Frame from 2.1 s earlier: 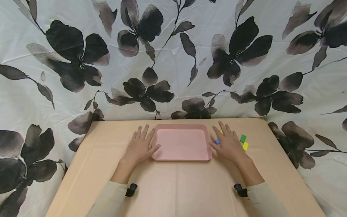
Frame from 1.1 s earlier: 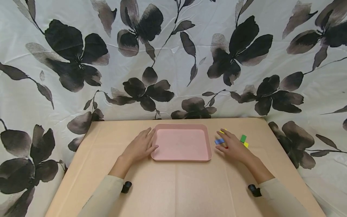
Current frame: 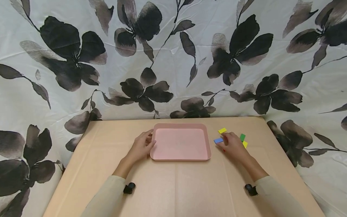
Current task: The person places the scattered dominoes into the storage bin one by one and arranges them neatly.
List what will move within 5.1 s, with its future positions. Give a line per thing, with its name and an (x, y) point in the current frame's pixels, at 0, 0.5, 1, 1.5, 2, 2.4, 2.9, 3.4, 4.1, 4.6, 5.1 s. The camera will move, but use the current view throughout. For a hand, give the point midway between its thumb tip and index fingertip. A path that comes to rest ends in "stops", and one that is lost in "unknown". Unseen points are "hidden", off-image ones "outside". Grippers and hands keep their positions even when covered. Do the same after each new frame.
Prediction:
blue domino: (219, 140) (218, 141) (219, 141) (219, 141) (218, 138) (213, 133) (201, 131) (188, 133) (174, 133) (166, 136) (160, 138)
right hand: (219, 141) (218, 143) (218, 143) (218, 142) (218, 139) (213, 134) (200, 133) (186, 134) (173, 134) (164, 137) (159, 139)

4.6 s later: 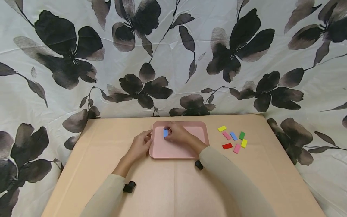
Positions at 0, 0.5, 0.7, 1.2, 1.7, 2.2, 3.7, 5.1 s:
blue domino: (165, 133) (160, 135) stops
right hand: (164, 135) (158, 136) (157, 136) (157, 137) (157, 137) (157, 136) (193, 134) (234, 137)

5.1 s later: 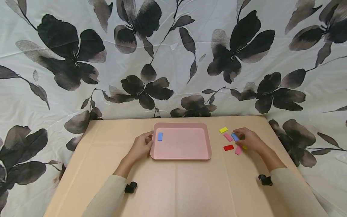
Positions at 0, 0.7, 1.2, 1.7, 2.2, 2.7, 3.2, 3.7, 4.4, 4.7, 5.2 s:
blue domino: (235, 137) (235, 137) (235, 138) (235, 136) (231, 133) (220, 131) (205, 128) (191, 131) (179, 131) (173, 134) (167, 136)
right hand: (235, 138) (234, 139) (235, 139) (235, 137) (230, 134) (219, 131) (204, 130) (190, 133) (178, 133) (172, 135) (165, 137)

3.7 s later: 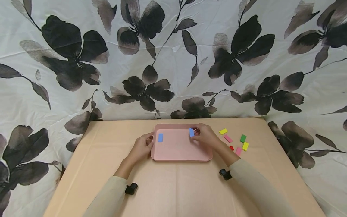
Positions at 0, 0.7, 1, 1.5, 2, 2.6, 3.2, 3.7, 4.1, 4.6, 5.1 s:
blue domino: (191, 133) (179, 133) (174, 135) (168, 137) (165, 137) stops
right hand: (190, 134) (178, 134) (172, 136) (165, 138) (164, 139) (163, 139) (163, 139) (163, 139) (165, 137) (171, 135) (187, 133)

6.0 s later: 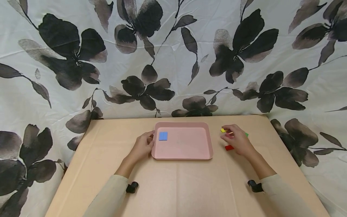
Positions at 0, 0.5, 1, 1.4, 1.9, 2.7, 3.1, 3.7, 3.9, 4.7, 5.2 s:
yellow domino: (223, 130) (223, 130) (224, 129) (225, 130) (224, 130) (218, 127) (210, 125) (192, 128) (186, 129) (173, 135) (170, 136)
right hand: (221, 133) (224, 132) (224, 130) (224, 131) (224, 131) (218, 128) (209, 126) (190, 130) (185, 131) (171, 136) (168, 137)

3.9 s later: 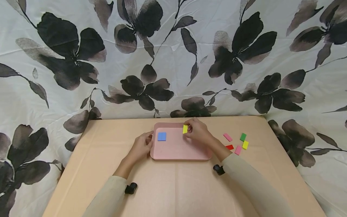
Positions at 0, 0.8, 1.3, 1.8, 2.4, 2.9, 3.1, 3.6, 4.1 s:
yellow domino: (185, 129) (172, 135) (169, 136) stops
right hand: (184, 131) (170, 137) (167, 138) (166, 138) (166, 137) (166, 137) (166, 137) (169, 136) (182, 132)

